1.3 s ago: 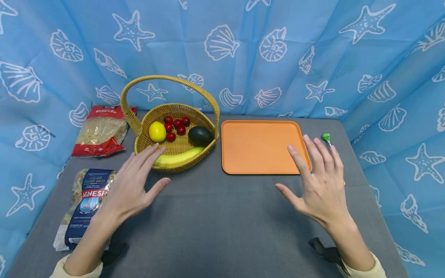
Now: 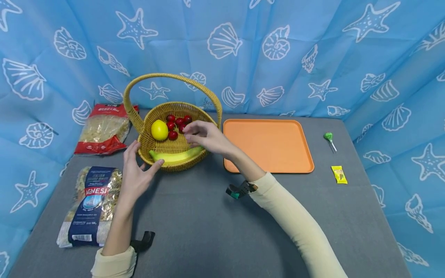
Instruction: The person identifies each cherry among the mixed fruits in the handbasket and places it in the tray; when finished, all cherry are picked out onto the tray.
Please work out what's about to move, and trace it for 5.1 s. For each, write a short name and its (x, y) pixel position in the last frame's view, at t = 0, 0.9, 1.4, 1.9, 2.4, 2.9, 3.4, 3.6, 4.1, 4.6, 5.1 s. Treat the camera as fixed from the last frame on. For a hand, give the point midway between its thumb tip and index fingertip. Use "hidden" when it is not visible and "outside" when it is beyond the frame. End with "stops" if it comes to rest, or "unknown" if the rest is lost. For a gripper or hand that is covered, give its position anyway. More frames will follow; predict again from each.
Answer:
red cherry: (173, 136) (173, 136) (171, 138) (174, 132) (205, 144) (239, 132) (236, 126) stops
right hand: (189, 135) (173, 129) (171, 134) (174, 133) (208, 145) (239, 132) (238, 126) (237, 126) (238, 124) (237, 128) (209, 141)

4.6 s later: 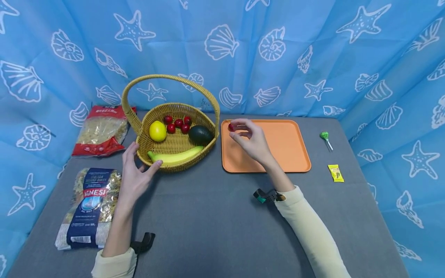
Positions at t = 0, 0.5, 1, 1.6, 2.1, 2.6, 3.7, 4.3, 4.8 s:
red cherry: (171, 128) (171, 128) (171, 128) (171, 128) (170, 129) (175, 137) (245, 132) (247, 126) (246, 126)
right hand: (235, 128) (207, 141) (173, 129) (170, 128) (170, 130) (175, 138) (247, 132) (250, 125) (252, 122)

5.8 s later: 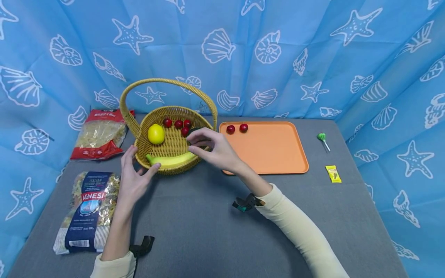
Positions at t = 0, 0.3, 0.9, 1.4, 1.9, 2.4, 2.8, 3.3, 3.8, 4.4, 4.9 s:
red cherry: (185, 132) hidden hidden hidden (168, 135) (167, 134) (175, 135) (229, 135) (259, 128) stops
right hand: (194, 145) (176, 136) (163, 131) (167, 130) (168, 134) (168, 134) (175, 136) (231, 136) (259, 127) stops

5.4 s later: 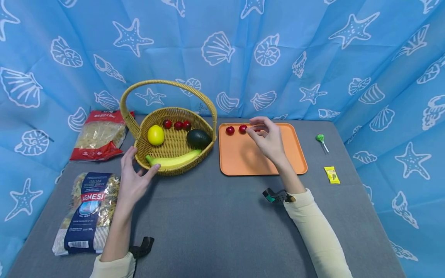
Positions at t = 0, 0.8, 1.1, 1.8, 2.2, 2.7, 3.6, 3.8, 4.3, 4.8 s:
red cherry: (178, 125) hidden hidden hidden (170, 129) (168, 135) (182, 139) (199, 145) (232, 149) (235, 147)
right hand: (252, 126) (180, 132) (175, 122) (170, 119) (169, 129) (169, 135) (183, 140) (201, 147) (235, 150) (236, 149)

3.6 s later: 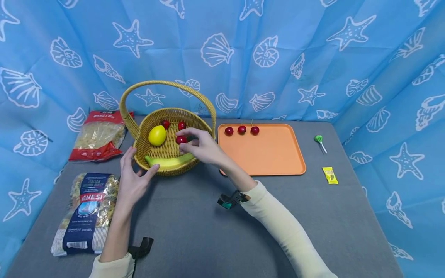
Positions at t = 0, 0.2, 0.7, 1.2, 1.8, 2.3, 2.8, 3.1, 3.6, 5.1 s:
red cherry: (181, 140) (199, 146) (232, 149) (234, 147) (230, 150) stops
red cherry: (181, 126) (181, 126) (181, 126) (181, 126) (181, 126) (181, 126) (181, 126) hidden hidden (170, 121)
right hand: (182, 141) (201, 148) (234, 151) (235, 149) (234, 150) (236, 145) (206, 147) (184, 135) (176, 123) (171, 121)

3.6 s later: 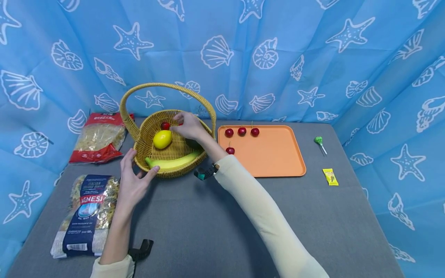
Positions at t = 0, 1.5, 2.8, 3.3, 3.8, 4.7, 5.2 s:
red cherry: hidden (170, 122) (244, 148) stops
right hand: (176, 124) (171, 122) (247, 149) (246, 149) (240, 146) (177, 131) (169, 120)

